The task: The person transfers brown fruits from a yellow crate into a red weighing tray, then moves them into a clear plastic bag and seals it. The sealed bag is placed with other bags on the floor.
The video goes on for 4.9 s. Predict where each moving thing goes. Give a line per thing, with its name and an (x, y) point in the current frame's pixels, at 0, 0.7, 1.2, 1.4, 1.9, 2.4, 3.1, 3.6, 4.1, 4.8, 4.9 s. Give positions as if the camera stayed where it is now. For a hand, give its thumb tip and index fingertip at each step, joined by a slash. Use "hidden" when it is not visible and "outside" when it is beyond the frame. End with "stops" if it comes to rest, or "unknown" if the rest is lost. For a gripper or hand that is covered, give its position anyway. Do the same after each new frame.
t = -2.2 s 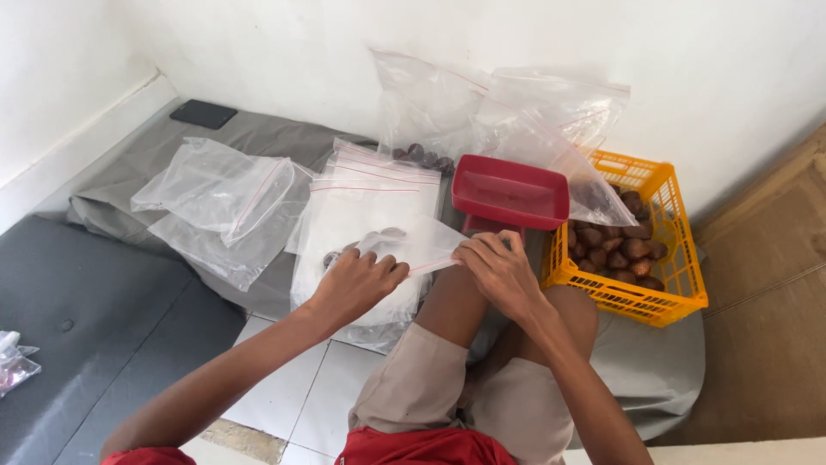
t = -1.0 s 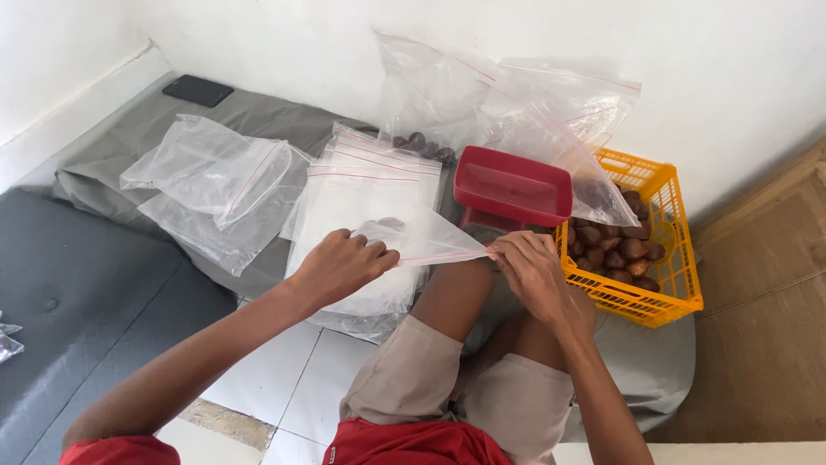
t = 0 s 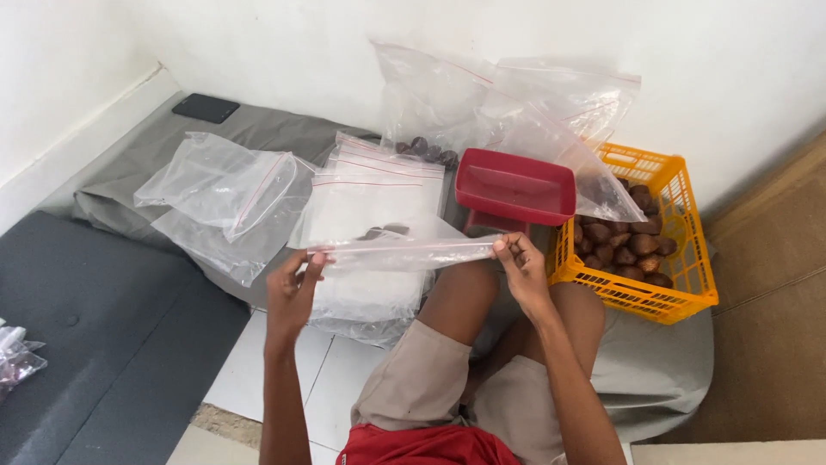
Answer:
clear zip bag with brown fruits: (400, 245) (408, 262) (409, 262) (410, 260) (407, 264) (406, 265) (405, 264) (405, 263) stops
left hand: (322, 254)/(330, 249) (352, 279)/(359, 291) (360, 283)/(367, 302) (356, 281)/(363, 301) (350, 278)/(359, 299) (358, 287)/(366, 296) (358, 283)/(366, 288) (367, 287)/(363, 289) (359, 289)/(360, 291) (368, 297)/(355, 280) (367, 296)/(363, 291)
right hand: (499, 241)/(496, 247) (364, 299)/(363, 265) (366, 297)/(374, 295) (365, 292)/(372, 302) (362, 293)/(376, 308) (367, 302)/(380, 307) (368, 288)/(377, 302) (369, 295)/(375, 297) (376, 291)/(378, 291) (392, 287)/(383, 287) (393, 284)/(385, 286)

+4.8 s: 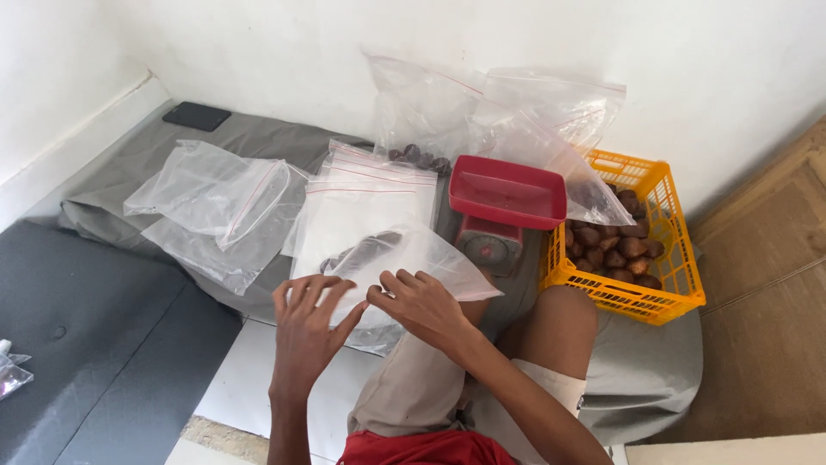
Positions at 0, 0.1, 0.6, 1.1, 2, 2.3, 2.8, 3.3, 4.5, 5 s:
left hand: (365, 303)/(352, 287) (365, 302)/(360, 297) (361, 299)/(357, 300) (379, 296)/(373, 309) (368, 318)/(381, 317) (363, 308)/(369, 309) (348, 293)/(370, 283) (399, 279)/(418, 264) (394, 281)/(407, 279) (386, 265)/(403, 260)
right hand: (388, 293)/(379, 293) (389, 290)/(381, 293) (420, 270)/(412, 286) (406, 287)/(403, 293) (419, 294)/(424, 302) (438, 277)/(440, 282) (457, 272)/(457, 273) (453, 276)/(458, 279) (466, 267)/(477, 279) (467, 280)/(477, 285)

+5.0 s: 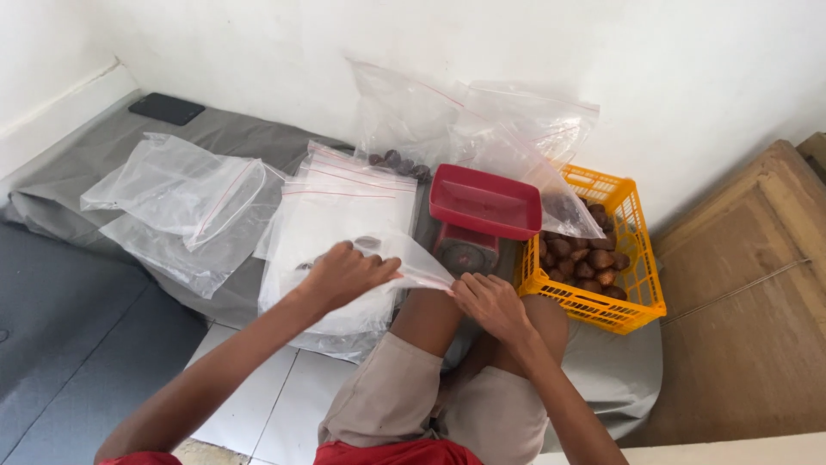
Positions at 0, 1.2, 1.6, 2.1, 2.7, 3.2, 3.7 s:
clear zip bag with brown fruits: (374, 264) (348, 211) (329, 196) (340, 154) (381, 113) (391, 115) (404, 104)
left hand: (369, 272)/(387, 267) (353, 159)/(335, 168) (335, 96)/(329, 137) (333, 49)/(347, 90) (363, 27)/(373, 41) (383, 40)/(388, 51) (396, 50)/(408, 61)
right hand: (450, 289)/(459, 293) (485, 268)/(491, 257) (487, 266)/(491, 261) (479, 272)/(481, 266) (475, 274)/(475, 270) (474, 275)/(475, 274) (481, 269)/(482, 271)

